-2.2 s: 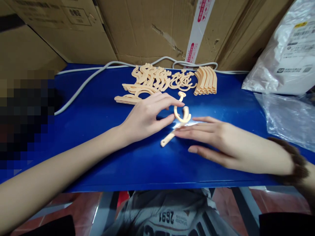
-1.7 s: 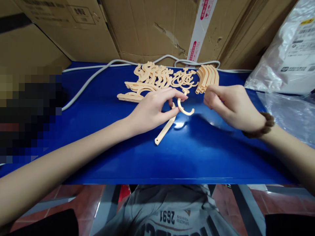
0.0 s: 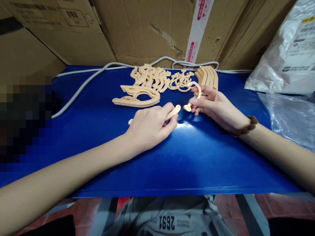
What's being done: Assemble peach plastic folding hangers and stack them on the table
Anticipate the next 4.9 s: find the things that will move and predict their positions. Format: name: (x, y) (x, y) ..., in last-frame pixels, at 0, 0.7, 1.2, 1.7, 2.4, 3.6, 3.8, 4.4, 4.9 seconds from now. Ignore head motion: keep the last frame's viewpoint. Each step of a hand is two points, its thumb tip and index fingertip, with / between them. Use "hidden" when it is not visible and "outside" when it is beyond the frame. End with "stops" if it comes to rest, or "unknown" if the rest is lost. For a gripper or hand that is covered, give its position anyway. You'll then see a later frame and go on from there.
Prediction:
peach plastic hanger hook: (198, 89) (197, 88) (197, 90) (199, 90) (200, 88) (201, 90) (197, 93) (184, 96) (185, 96)
peach curved hanger arm: (168, 116) (175, 114) (164, 114) (161, 115) (161, 115) (160, 117) (159, 125) (161, 134) (164, 135)
left hand: (175, 115)/(168, 121) (180, 117)/(177, 117) (182, 119)/(182, 113) (181, 120)/(180, 111) (180, 120)/(178, 114) (180, 122)/(178, 118) (181, 122)/(182, 120) (183, 119)/(182, 121) (183, 120)/(182, 121)
right hand: (190, 103)/(191, 92) (192, 102)/(188, 90) (192, 104)/(188, 92) (191, 106)/(192, 94) (190, 107)/(189, 85) (188, 110)/(187, 89) (187, 112)/(185, 92) (184, 89)/(183, 89) (167, 79)/(171, 78)

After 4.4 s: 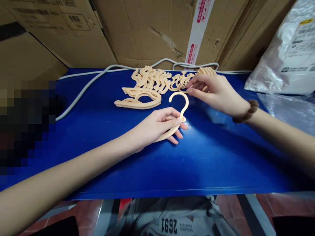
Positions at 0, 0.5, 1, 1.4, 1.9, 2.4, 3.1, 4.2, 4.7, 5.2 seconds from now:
peach curved hanger arm: (213, 71) (213, 71) (213, 71) (213, 71) (213, 71) (213, 71) (213, 71) (213, 71) (216, 80) (236, 62)
peach wavy hanger clip: (167, 84) (167, 84) (166, 83) (166, 76) (176, 70) (164, 81) stops
right hand: (185, 91)/(184, 91) (168, 81)/(172, 80) (164, 82)/(169, 82) (165, 73)/(174, 75) (174, 64)/(178, 67) (154, 70)/(156, 69) (185, 85)/(187, 82) (211, 69)/(215, 67) (212, 75)/(218, 76) (238, 62)/(238, 66)

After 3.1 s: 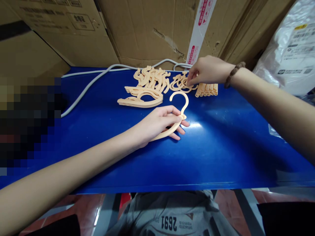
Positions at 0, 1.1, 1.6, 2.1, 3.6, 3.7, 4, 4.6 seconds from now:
peach curved hanger arm: (216, 80) (216, 80) (216, 80) (235, 64) (195, 120) (196, 120) (198, 120) (195, 122)
left hand: (186, 117)/(184, 120) (187, 117)/(184, 120) (187, 117)/(185, 120) (186, 116)/(183, 119) (182, 110)/(186, 113) (182, 111)/(187, 113) (184, 111)/(187, 116) (183, 117)/(185, 117)
right hand: (185, 85)/(188, 82) (211, 70)/(215, 68) (212, 76)/(218, 77) (236, 63)/(237, 68) (187, 123)/(190, 123) (188, 123)/(190, 124) stops

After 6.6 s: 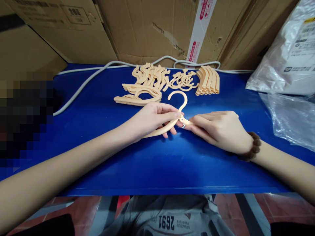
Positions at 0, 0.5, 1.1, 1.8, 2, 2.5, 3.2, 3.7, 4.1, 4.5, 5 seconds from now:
peach plastic hanger hook: (185, 96) (188, 98) (189, 99) (189, 101) (189, 98) (190, 100) (195, 103) (197, 104) (191, 101) (189, 101) (186, 105)
peach curved hanger arm: (158, 132) (158, 132) (158, 134) (161, 134) (161, 135) (161, 137) (156, 131) (155, 124) (151, 124) (153, 124) (159, 128)
peach curved hanger arm: (197, 125) (197, 123) (195, 127) (196, 128) (196, 128) (196, 130) (201, 130) (201, 126) (200, 107) (195, 102) (191, 105)
left hand: (183, 115)/(186, 119) (183, 116)/(189, 116) (185, 121)/(185, 124) (185, 121)/(187, 124) (185, 121)/(187, 123) (186, 123)/(188, 126) (184, 134)/(181, 133) (182, 132)/(172, 130) (183, 128)/(170, 127) (183, 130)/(172, 128) (185, 137)/(175, 133)
right hand: (188, 127)/(196, 129) (189, 128)/(194, 125) (188, 131)/(192, 130) (190, 130)/(196, 132) (190, 130)/(198, 132) (190, 131)/(196, 133) (190, 133)/(194, 131) (196, 119)/(202, 118) (201, 119)/(199, 118) (192, 124)/(187, 114) (192, 122)/(188, 119)

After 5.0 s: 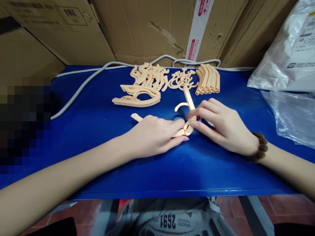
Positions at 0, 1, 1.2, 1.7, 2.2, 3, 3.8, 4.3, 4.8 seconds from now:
peach plastic hanger hook: (186, 105) (190, 109) (190, 107) (189, 110) (189, 110) (191, 108) (194, 108) (195, 108) (197, 105)
peach curved hanger arm: (158, 129) (191, 125) (192, 125) (191, 126) (184, 125) stops
peach curved hanger arm: (191, 105) (192, 102) (193, 101) (191, 105) (193, 105) (195, 103) (199, 102) (201, 101) (203, 96)
peach wavy hanger clip: hidden hidden hidden hidden (158, 74) (156, 58) (169, 96) (171, 113) (165, 119)
left hand: (186, 138)/(175, 133) (182, 125)/(181, 123) (180, 124)/(183, 123) (183, 123)/(185, 118) (161, 78)/(153, 83) (159, 66)/(155, 73) (176, 114)/(162, 115) (174, 114)/(155, 129) (171, 119)/(163, 126)
right hand: (193, 122)/(188, 119) (202, 109)/(195, 111) (203, 108)/(195, 110) (203, 108)/(197, 109) (188, 130)/(183, 123) (189, 128)/(189, 126) (191, 130)/(190, 129) (192, 130)/(191, 129) (194, 130)/(184, 125)

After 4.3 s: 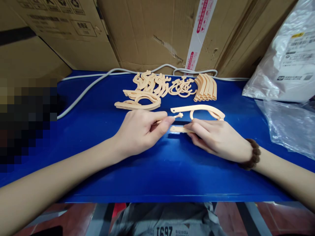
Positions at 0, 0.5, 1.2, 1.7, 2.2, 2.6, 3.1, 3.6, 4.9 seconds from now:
peach wavy hanger clip: (170, 118) (165, 123) (165, 126) (171, 129) (171, 130) (170, 131) (168, 132) (167, 131) (169, 135)
left hand: (172, 119)/(155, 133) (170, 124)/(162, 130) (171, 127)/(166, 131) (171, 128)/(168, 133) (178, 135)/(165, 131) (178, 134)/(166, 129) (176, 136)/(161, 135) (176, 136)/(160, 136) (175, 137)/(162, 135)
right hand: (189, 134)/(188, 134) (191, 135)/(182, 130) (187, 137)/(182, 131) (187, 135)/(184, 128) (187, 136)/(184, 130) (188, 135)/(184, 129) (187, 136)/(186, 134) (187, 137)/(185, 133) (188, 139)/(191, 137)

